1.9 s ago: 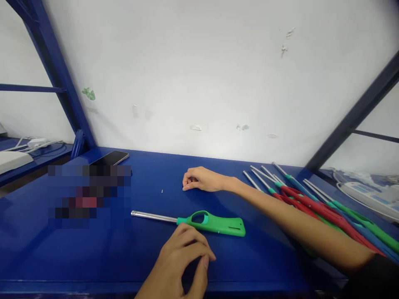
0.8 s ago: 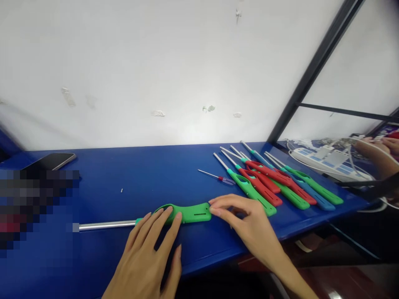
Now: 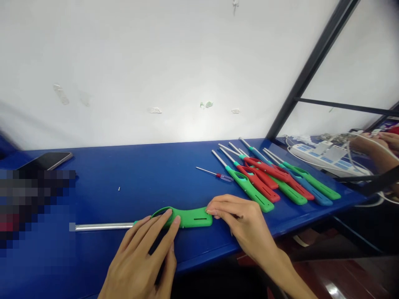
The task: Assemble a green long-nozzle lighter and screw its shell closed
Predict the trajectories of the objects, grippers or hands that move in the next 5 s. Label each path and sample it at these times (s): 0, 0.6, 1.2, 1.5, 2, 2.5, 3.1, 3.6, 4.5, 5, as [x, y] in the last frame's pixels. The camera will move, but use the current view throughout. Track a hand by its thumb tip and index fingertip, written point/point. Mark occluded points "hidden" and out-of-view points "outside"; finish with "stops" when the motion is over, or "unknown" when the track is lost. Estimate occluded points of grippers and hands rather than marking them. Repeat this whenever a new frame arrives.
green long-nozzle lighter: [157, 216] [158, 217] [158, 217] [157, 217] [158, 217] [157, 219] [144, 238] stops
small screwdriver with red and purple handle: [216, 174] [216, 174] [216, 174] [216, 174] [216, 174] [216, 174] [210, 190] [240, 191] [209, 201] [203, 197]
right hand: [214, 208]/[204, 219] [215, 215]/[201, 220] [211, 214]/[199, 212] [208, 212]/[200, 212] [206, 207]/[201, 211] [223, 185]/[217, 178] [217, 192]/[215, 187] [253, 177]/[242, 187] [211, 190]/[203, 195] [193, 191]/[202, 194]

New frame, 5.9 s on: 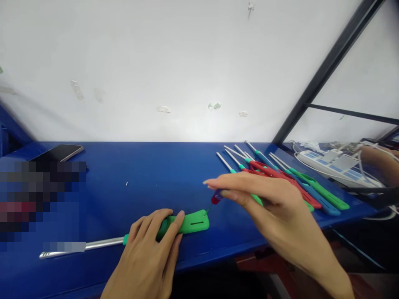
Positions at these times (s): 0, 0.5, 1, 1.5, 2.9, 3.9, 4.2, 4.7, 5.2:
small screwdriver with red and purple handle: [214, 200] [217, 197] [212, 200] [214, 201] [217, 200] [213, 198] [209, 195] [209, 192] [210, 202]
right hand: [223, 188]/[203, 182] [224, 182]/[207, 170] [217, 190]/[198, 190] [218, 188]/[206, 188] [224, 184]/[204, 172] [213, 190]/[193, 174] [197, 198]/[194, 194] [200, 192]/[204, 187] [218, 189]/[201, 184]

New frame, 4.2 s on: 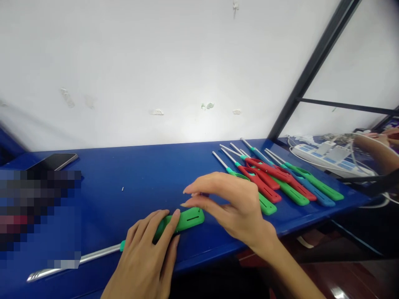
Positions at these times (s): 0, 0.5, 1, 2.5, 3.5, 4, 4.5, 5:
green long-nozzle lighter: [147, 234] [147, 234] [147, 236] [211, 199] stops
green long-nozzle lighter: [233, 173] [233, 173] [233, 173] [233, 173] [237, 181] [237, 168] [191, 192] [152, 214]
small screwdriver with red and purple handle: [203, 194] [203, 192] [205, 201] [206, 170] stops
left hand: [171, 242]/[181, 214] [170, 242]/[181, 213] [168, 241]/[181, 216] [167, 237]/[176, 210] [173, 242]/[179, 217] [172, 244]/[178, 219] [166, 240]/[173, 210] [167, 265]/[185, 213]
right hand: [188, 198]/[185, 195] [191, 193]/[195, 188] [209, 189]/[191, 184] [232, 223]/[234, 229] [227, 191]/[249, 205] [236, 186]/[253, 193] [197, 211]/[216, 220] [193, 222]/[190, 233]

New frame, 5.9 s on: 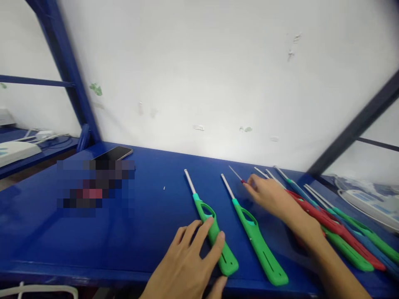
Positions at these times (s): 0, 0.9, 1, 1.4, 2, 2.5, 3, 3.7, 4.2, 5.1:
green long-nozzle lighter: [206, 216] [214, 227] [214, 226] [213, 225] [212, 223] [211, 224] [212, 224] [195, 228] [189, 231] [186, 233]
small screwdriver with red and purple handle: [243, 181] [165, 173] [163, 174] [163, 176] [166, 171] [161, 182] [158, 185] [210, 166] [268, 240] [260, 236]
left hand: [217, 269]/[221, 234] [223, 272]/[237, 248] [221, 272]/[236, 249] [225, 275]/[236, 248] [228, 274]/[236, 249] [226, 269]/[236, 248] [228, 283]/[236, 248] [226, 285]/[228, 236] [208, 268]/[222, 229] [209, 269]/[223, 229]
right hand: [244, 184]/[244, 188] [161, 190]/[162, 183] [157, 191]/[156, 183] [157, 192]/[156, 184] [159, 183]/[160, 176] [160, 198]/[170, 192] [158, 197]/[168, 194] [196, 185]/[216, 181] [243, 231]/[269, 252] [239, 226]/[261, 245]

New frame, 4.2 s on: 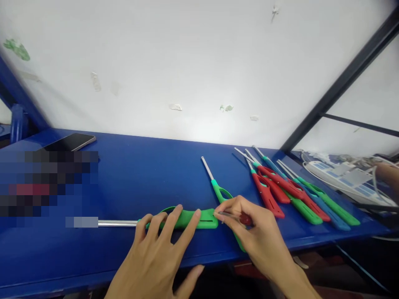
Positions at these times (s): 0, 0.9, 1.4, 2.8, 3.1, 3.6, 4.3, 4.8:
green long-nozzle lighter: [165, 219] [162, 222] [162, 222] [163, 223] [162, 221] [159, 226] stops
small screwdriver with red and purple handle: [242, 218] [236, 214] [235, 217] [244, 238] [252, 210] [257, 202] [242, 197] [226, 197]
right hand: [219, 212]/[243, 228] [217, 207]/[236, 222] [215, 209]/[235, 225] [224, 215]/[241, 238] [226, 205]/[247, 219] [274, 186]/[266, 196] [250, 180]/[250, 190] [221, 196]/[206, 190]

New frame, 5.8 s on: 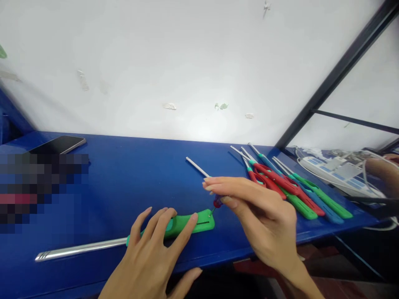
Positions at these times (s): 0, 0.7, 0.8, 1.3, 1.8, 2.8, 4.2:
small screwdriver with red and purple handle: [217, 203] [223, 200] [225, 201] [227, 203] [225, 203] [228, 200] [227, 204]
right hand: [223, 195]/[206, 193] [235, 189]/[216, 184] [231, 188]/[225, 187] [228, 197]/[229, 196] [232, 189]/[215, 180] [226, 196]/[224, 191] [233, 194]/[225, 189]

